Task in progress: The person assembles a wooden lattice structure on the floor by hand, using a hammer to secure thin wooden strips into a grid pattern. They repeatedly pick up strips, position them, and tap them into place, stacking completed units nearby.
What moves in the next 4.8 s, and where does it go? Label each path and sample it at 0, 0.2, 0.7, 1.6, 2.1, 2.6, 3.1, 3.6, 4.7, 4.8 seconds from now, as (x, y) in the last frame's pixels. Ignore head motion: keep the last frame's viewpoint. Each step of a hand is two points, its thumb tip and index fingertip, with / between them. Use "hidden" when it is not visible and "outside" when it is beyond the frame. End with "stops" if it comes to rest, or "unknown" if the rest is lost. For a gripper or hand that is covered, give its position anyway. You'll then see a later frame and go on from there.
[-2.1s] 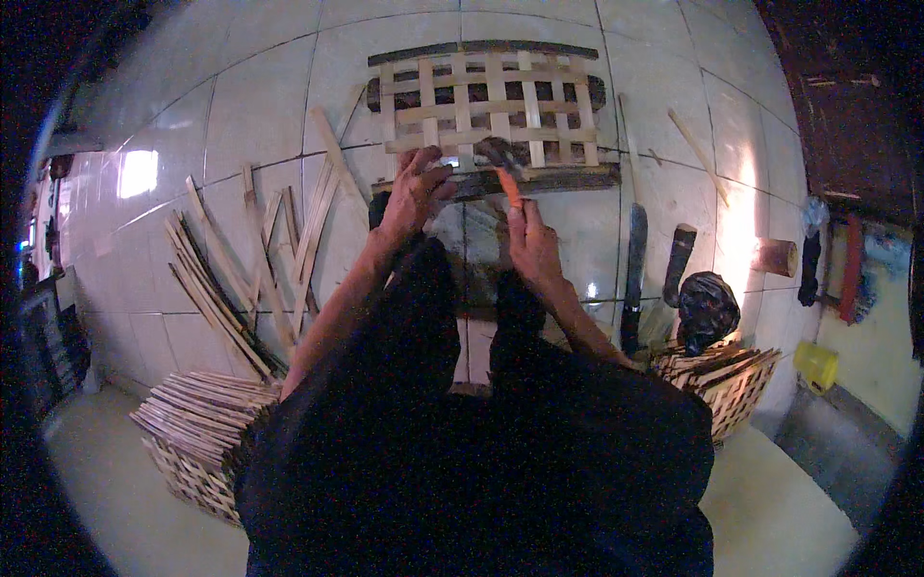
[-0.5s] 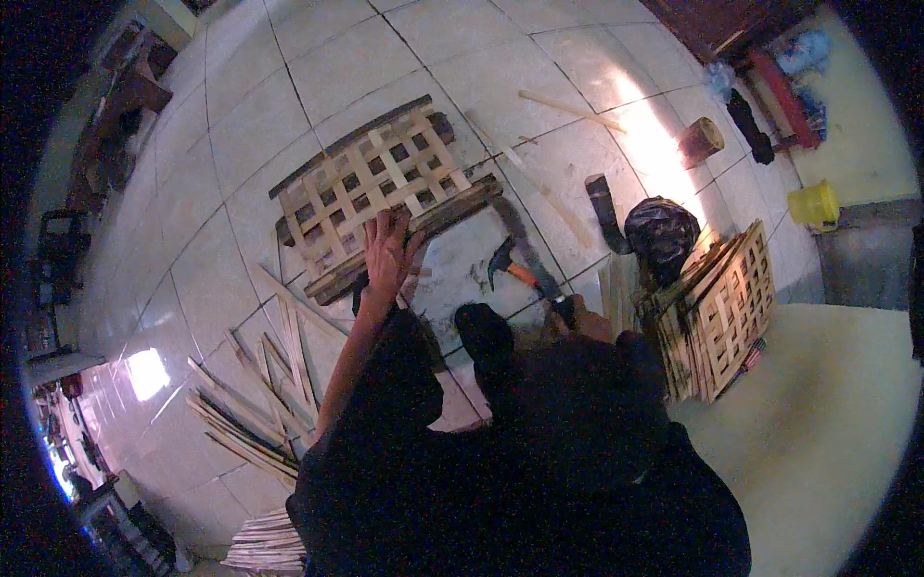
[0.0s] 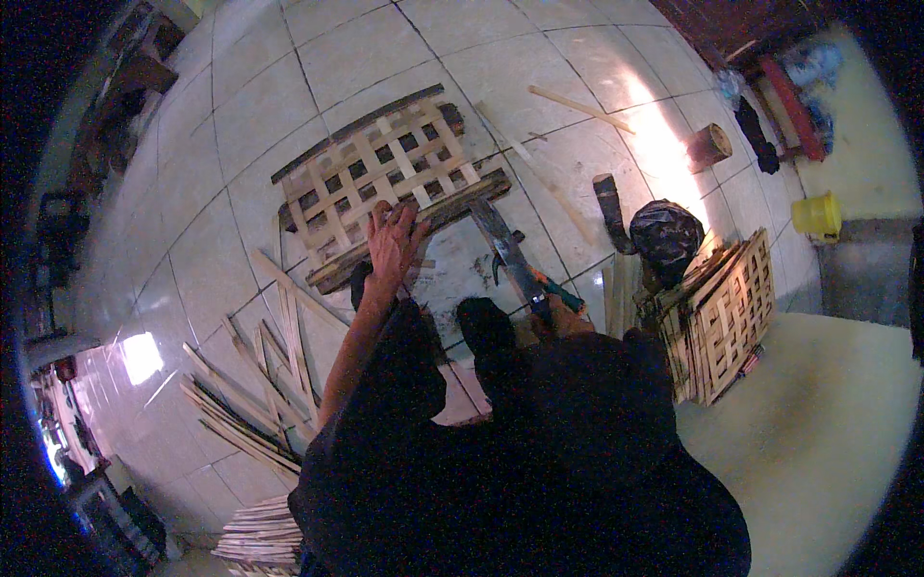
machete with dark handle: (514, 263) (509, 261) (508, 261) (473, 270) (429, 301) (545, 244) (560, 247) stops
woven bamboo lattice panel with dark edge strips: (378, 176) (373, 178) (373, 183) (369, 183) (373, 183) (276, 106) (334, 157) (341, 176) (316, 135) (318, 101)
left hand: (426, 225)/(414, 208) (428, 225)/(413, 209) (430, 226)/(413, 213) (426, 223)/(406, 212) (428, 221)/(426, 206) (234, 127)/(238, 121) (270, 211)/(285, 191) (293, 231)/(307, 211) (260, 188)/(281, 168) (231, 137)/(255, 122)
right hand: (533, 319)/(546, 299) (531, 319)/(548, 303) (525, 311)/(542, 294) (506, 314)/(519, 291) (470, 324)/(472, 304) (564, 302)/(574, 284) (547, 264)/(551, 248) (436, 237)/(440, 231) (505, 140)/(519, 114) (472, 108)/(481, 91)

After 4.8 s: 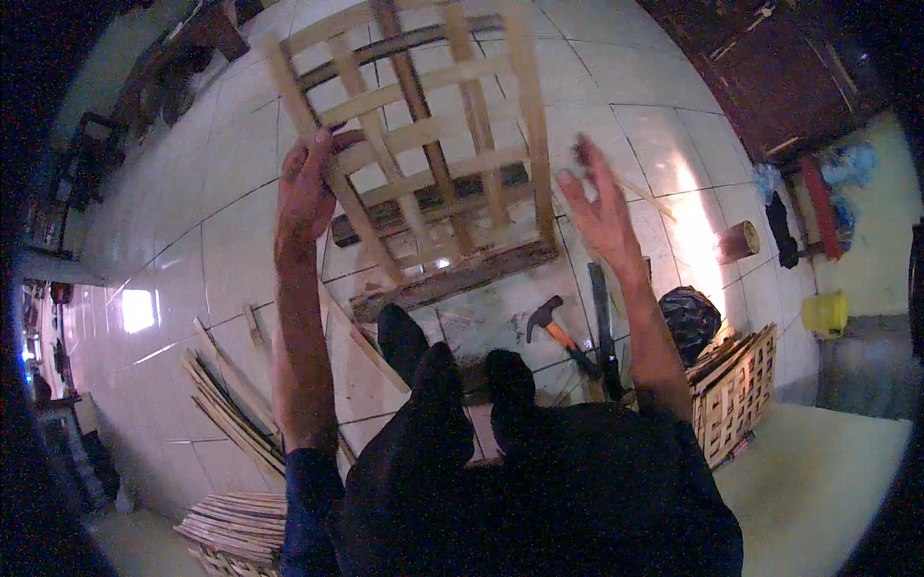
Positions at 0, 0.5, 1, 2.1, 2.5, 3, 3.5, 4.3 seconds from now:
claw hammer with orange handle: (560, 335) (560, 335) (560, 335) (573, 336) (551, 193) (534, 163) (506, 182) (489, 183)
woven bamboo lattice panel with dark edge strips: (419, 130) (472, 203) (436, 239) (437, 251) stops
left hand: (323, 136)/(346, 128) (361, 182)/(325, 172) (356, 262)/(343, 253) (439, 233)/(429, 200) (501, 217)/(486, 181) (500, 219)/(483, 182) (463, 226)/(438, 193) (459, 226)/(433, 197)
right hand: (561, 181)/(569, 164) (460, 276)/(460, 260) (442, 324)/(436, 327) (577, 360)/(581, 347) (564, 223)/(570, 210) (542, 193)/(550, 193) (523, 206)/(530, 201) (498, 207)/(511, 205)

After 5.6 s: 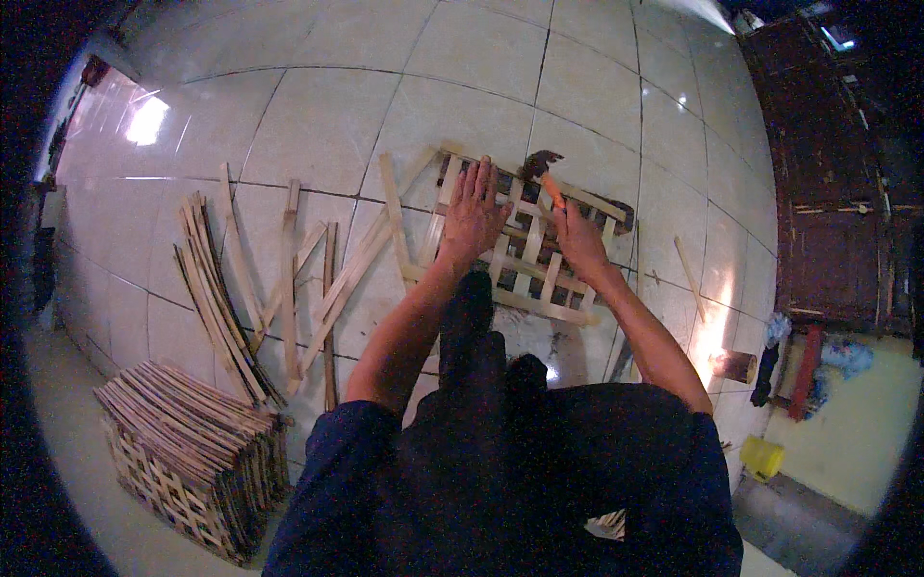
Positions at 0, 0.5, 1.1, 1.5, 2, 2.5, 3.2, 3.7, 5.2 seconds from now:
claw hammer with orange handle: (550, 186) (506, 138) (473, 85) (504, 119) (528, 170) (612, 375) (643, 423) stops
woven bamboo lattice panel with dark edge strips: (517, 238) (523, 240) (526, 240) (535, 239) (525, 241) (539, 229) (610, 248) (642, 232) (492, 141)
left hand: (508, 207)/(492, 166) (472, 208)/(453, 177) (473, 207)/(454, 177) (471, 207)/(452, 177) (467, 207)/(449, 177) (468, 188)/(466, 190) (550, 184)/(539, 138) (587, 219)/(573, 168) (440, 215)/(448, 202)
right hand: (558, 207)/(566, 209) (524, 150)/(532, 149) (498, 117)/(485, 101) (509, 150)/(504, 124) (536, 206)/(541, 176) (601, 386)/(618, 373) (662, 279)/(666, 252) (590, 297)/(606, 257) (640, 264)/(612, 257)

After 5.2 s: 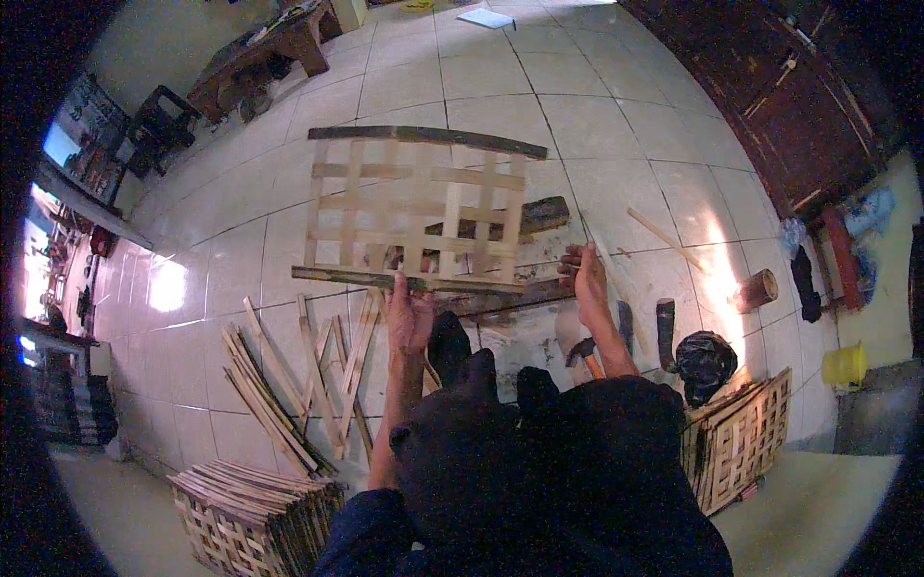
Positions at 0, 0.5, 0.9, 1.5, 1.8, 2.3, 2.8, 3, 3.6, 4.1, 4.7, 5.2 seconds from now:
woven bamboo lattice panel with dark edge strips: (416, 209) (383, 224) (447, 227) (298, 245) (157, 430) (225, 554) (221, 552) (213, 546) (217, 546) (222, 536) stops
left hand: (400, 277)/(405, 267) (378, 291)/(380, 274) (437, 300)/(433, 286) (321, 292)/(310, 278) (156, 456)/(152, 448) (218, 571)/(216, 574) (210, 477)/(194, 479) (191, 478)/(179, 480) (199, 476)/(188, 478) (237, 392)/(226, 389) (313, 364)/(301, 360) (459, 266)/(447, 231)
right hand: (589, 247)/(569, 255) (546, 244)/(542, 249) (553, 237)/(542, 238) (554, 246)/(542, 247) (553, 255)/(549, 256) (541, 266)/(539, 268) (547, 276)/(546, 275) (552, 278)/(554, 275) (554, 287)/(554, 286) (564, 290)/(562, 290) (623, 340)/(623, 339) (536, 317)/(524, 284)

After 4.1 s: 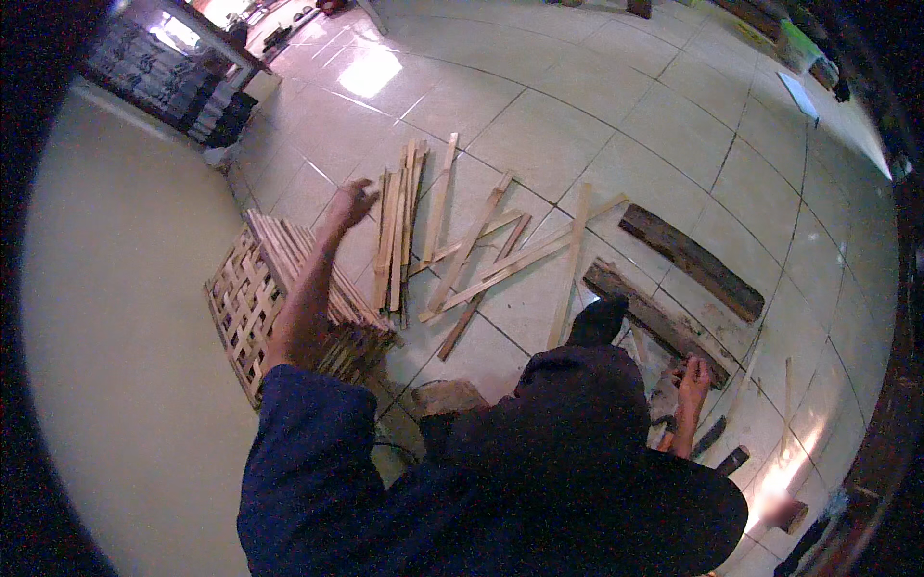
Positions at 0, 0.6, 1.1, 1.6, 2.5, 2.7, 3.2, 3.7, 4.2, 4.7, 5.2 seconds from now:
pale woven bamboo lattice panel: outside outside outside outside outside outside (711, 306) (674, 288) stops
flat tan bamboo strip: (471, 242) (471, 242) (471, 242) (471, 242) (471, 242) (471, 242) (471, 242) (471, 242) (472, 212) (501, 204) (543, 208)
long bamboo strip with dark bark side: (523, 260) (523, 260) (523, 260) (523, 260) (523, 260) (523, 260) (523, 260) (523, 260) (523, 260) (523, 260) (537, 244)
left hand: (375, 198)/(366, 188) (462, 230)/(453, 219) (648, 265)/(664, 231) (641, 247)/(662, 231) (655, 296)/(664, 270) (651, 290)/(656, 266) (655, 226)/(666, 240) (575, 245)/(571, 226) (463, 225)/(460, 228) (481, 223)/(477, 220) (553, 268)/(553, 260)
right hand: (695, 359)/(692, 357) (697, 440)/(696, 439) (662, 359)/(679, 328) (648, 373)/(672, 357) outside outside (684, 378)/(680, 354) (653, 365)/(654, 337) (657, 357)/(658, 329) (660, 353)/(659, 329) (658, 347)/(657, 325)

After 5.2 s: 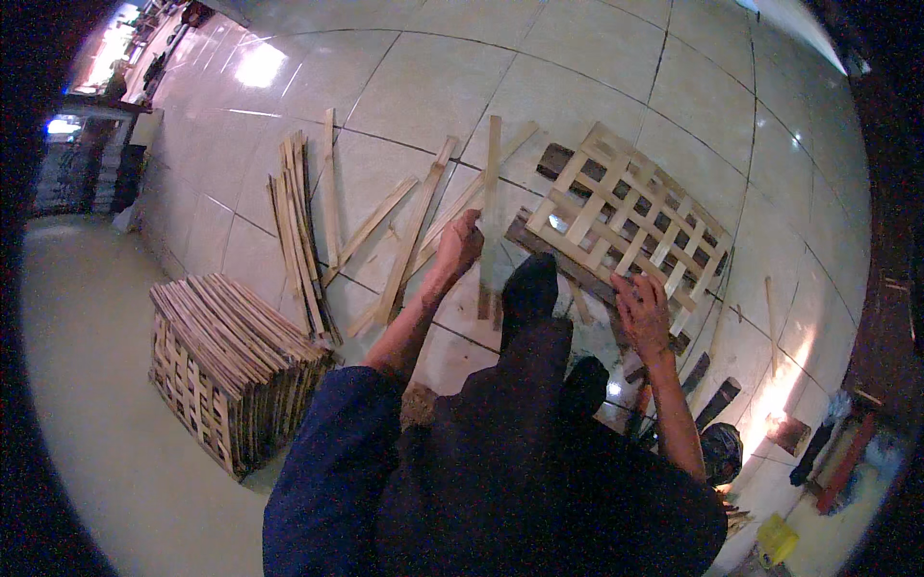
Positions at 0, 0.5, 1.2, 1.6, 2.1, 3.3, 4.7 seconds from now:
flat tan bamboo strip: (414, 231) (414, 231) (414, 231) (414, 231) (414, 231) (412, 197) (416, 211)
long bamboo strip with dark bark side: (455, 213) (455, 217) (463, 224) (460, 221) (450, 222) (444, 189) (444, 189)
narrow brown bamboo strip: (410, 257) (410, 257) hidden hidden hidden (423, 266) (460, 283)
bunch of thin bamboo strips: (299, 234) (299, 234) (299, 234) (299, 234) (299, 234) (299, 234) (313, 216)
left hand: (481, 233)/(480, 222) (500, 236)/(481, 220) (466, 231)/(464, 225) (466, 228)/(467, 224) (454, 251)/(450, 236) (437, 216)/(431, 223) (330, 244)/(317, 236)

